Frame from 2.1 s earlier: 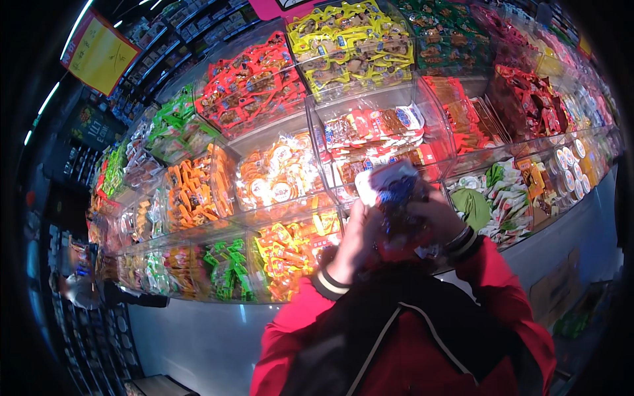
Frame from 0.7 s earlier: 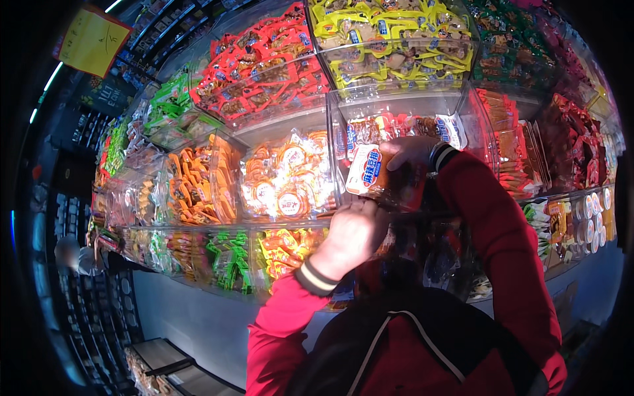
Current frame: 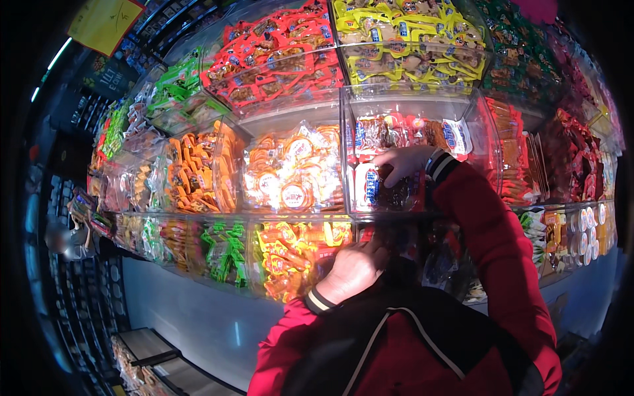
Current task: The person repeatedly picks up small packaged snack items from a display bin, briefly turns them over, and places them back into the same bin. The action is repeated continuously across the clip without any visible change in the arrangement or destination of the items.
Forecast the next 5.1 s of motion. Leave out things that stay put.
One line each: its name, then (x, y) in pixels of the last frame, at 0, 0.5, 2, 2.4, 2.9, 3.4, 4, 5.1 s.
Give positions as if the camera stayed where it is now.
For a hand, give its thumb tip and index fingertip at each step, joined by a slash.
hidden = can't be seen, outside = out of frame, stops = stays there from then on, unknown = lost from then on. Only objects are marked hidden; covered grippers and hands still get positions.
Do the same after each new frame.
stack of red-and-white tofu snack packets: hidden hidden (381, 275) (409, 270) (399, 265) (396, 265) (405, 281) (436, 177)
single red-and-white tofu snack packet: hidden hidden hidden (336, 266) (348, 273) hidden hidden hidden
left hand: (384, 261)/(381, 256) (354, 275)/(349, 272) (348, 259)/(353, 255) (326, 254)/(321, 253) (335, 260)/(331, 264) (367, 252)/(379, 245) (400, 259)/(400, 246) (399, 184)/(401, 170)
right hand: (388, 189)/(377, 174) (381, 189)/(367, 167) (392, 274)/(384, 261) (426, 264)/(416, 256) (415, 252)/(401, 249) (411, 252)/(407, 245) (406, 279)/(409, 253) (458, 180)/(445, 166)

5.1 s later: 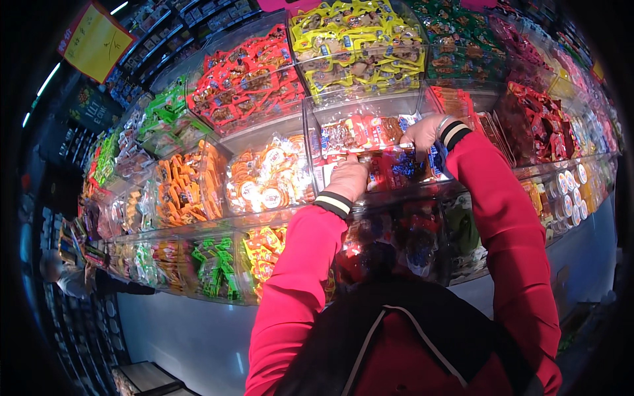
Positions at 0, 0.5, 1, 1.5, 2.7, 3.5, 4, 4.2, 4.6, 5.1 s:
stack of red-and-white tofu snack packets: hidden hidden hidden hidden (412, 241) (413, 243) (406, 239) (401, 239) stops
left hand: (367, 177)/(367, 165) (365, 178)/(372, 172) (368, 175)/(367, 168) (367, 182)/(370, 177) (413, 177)/(422, 165) (404, 240)/(400, 223) (392, 237)/(389, 235) (382, 242)/(379, 240) (375, 230)/(374, 230) (382, 227)/(382, 222)
right hand: (421, 164)/(408, 155) (418, 170)/(408, 163) (425, 162)/(417, 155) (442, 149)/(437, 142) (422, 264)/(426, 245) (418, 258)/(432, 240) (422, 252)/(434, 234) (418, 241)/(428, 225) (414, 237)/(406, 227) (405, 243)/(408, 220)

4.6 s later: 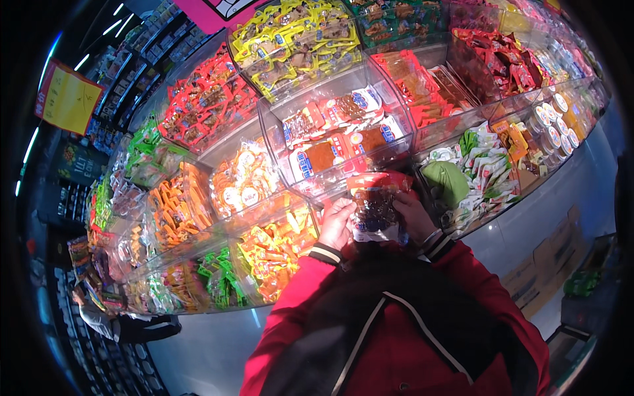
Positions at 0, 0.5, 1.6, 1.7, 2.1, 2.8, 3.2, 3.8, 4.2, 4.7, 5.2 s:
stack of red-and-white tofu snack packets: (376, 208) (377, 207) (362, 129) (363, 132) (366, 142) (364, 143) (372, 137) (372, 137) (372, 137) (372, 137) hidden
stack of red-and-white tofu snack packets: hidden hidden (395, 208) (395, 208) (395, 208) (395, 208) (395, 208) (399, 210) (396, 209) (387, 209) (354, 145)
left hand: (353, 204)/(352, 205) (357, 198)/(356, 194) (339, 140)/(330, 128) (340, 141)/(332, 129) (348, 149)/(338, 133) (338, 154)/(336, 143) (367, 205)/(365, 198) (387, 191)/(388, 185) (384, 187)/(388, 191) (366, 179)/(375, 175) (322, 140)/(319, 134)
right hand: (393, 202)/(383, 195) (384, 209)/(383, 187) (383, 110)/(374, 102) (381, 112)/(377, 110) (386, 125)/(384, 124) (382, 129)/(381, 130) (406, 203)/(405, 193) (406, 220)/(417, 199) (405, 219)/(410, 208) (394, 203)/(397, 184) (381, 154)/(371, 139)

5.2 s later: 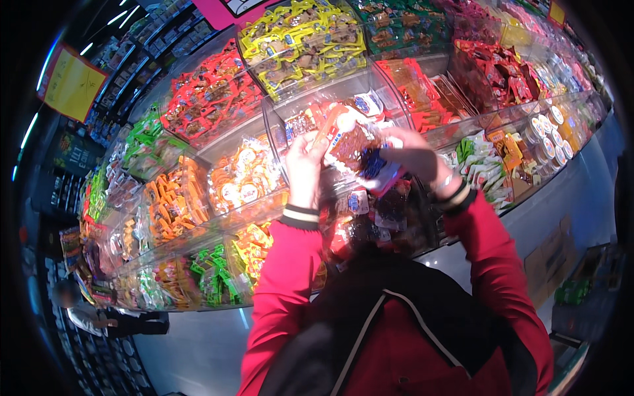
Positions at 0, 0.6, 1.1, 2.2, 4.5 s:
stack of red-and-white tofu snack packets: (357, 147) (366, 137) (363, 145) (372, 137) (372, 137)
stack of red-and-white tofu snack packets: hidden hidden hidden (358, 218) (328, 151)
left hand: (326, 140)/(323, 133) (341, 147)/(338, 144) (349, 155)/(343, 151) (332, 196)/(329, 193) (324, 239)/(327, 238)
right hand: (382, 155)/(374, 141) (379, 118)/(375, 117) (367, 143)/(362, 128) (386, 229)/(383, 223) (326, 143)/(311, 142)

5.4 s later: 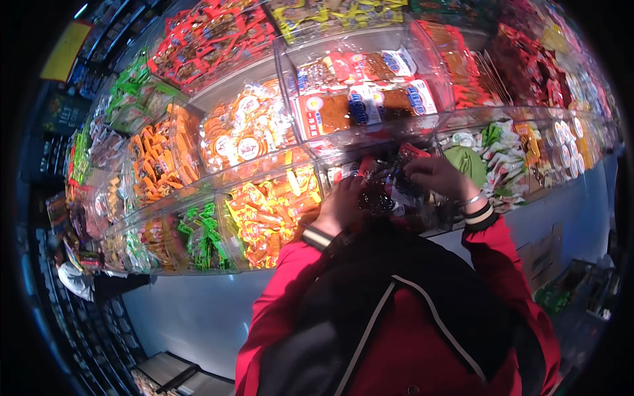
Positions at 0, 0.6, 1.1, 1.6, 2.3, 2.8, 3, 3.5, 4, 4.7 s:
stack of red-and-white tofu snack packets: (378, 193) (379, 205) (385, 188) (381, 182) (382, 192) (379, 204) (375, 203) (382, 177) (366, 141) (377, 201)
left hand: (364, 203)/(356, 181) (353, 206)/(348, 198) (364, 205)/(369, 195) (353, 185)/(366, 181) (363, 182)/(366, 164) (361, 180)/(358, 151) (356, 184)/(357, 172) (369, 169)/(367, 150) (349, 130)/(343, 109) (343, 205)/(345, 173)
right hand: (413, 177)/(405, 170) (415, 205)/(412, 198) (402, 191)/(401, 157) (391, 193)/(398, 163) (398, 191)/(401, 162) (387, 202)/(384, 171) (385, 204)/(385, 171) (390, 180)/(393, 141) (398, 169)/(401, 126) (400, 208)/(380, 182)

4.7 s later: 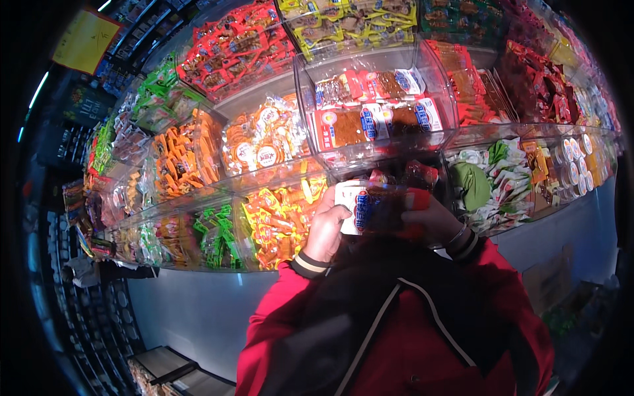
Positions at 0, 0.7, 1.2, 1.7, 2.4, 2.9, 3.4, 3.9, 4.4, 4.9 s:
stack of red-and-white tofu snack packets: (381, 210) (382, 218) (341, 73) (347, 90) (347, 88) (342, 83) stops
stack of red-and-white tofu snack packets: (420, 176) (420, 176) (420, 176) (420, 176) (420, 176) (420, 176) (423, 194) (432, 188) (465, 194) (452, 187)
single red-and-white tofu snack packet: hidden hidden hidden hidden hidden hidden hidden hidden (387, 204) (372, 191)
left hand: (350, 212)/(353, 183) (361, 228)/(363, 207) (320, 78)/(307, 69) (328, 85)/(325, 74) (331, 97)/(332, 89) (381, 177)/(383, 160) (415, 196)/(404, 176) (413, 190)/(419, 182) (380, 189)/(377, 171) (367, 168)/(374, 163)
right hand: (403, 218)/(385, 192) (404, 228)/(396, 208) (362, 70)/(355, 58) (356, 89)/(353, 79) (366, 64)/(373, 49) (448, 190)/(445, 184) (425, 222)/(425, 212) (439, 203)/(436, 191) (467, 189)/(465, 171) (452, 181)/(451, 168)

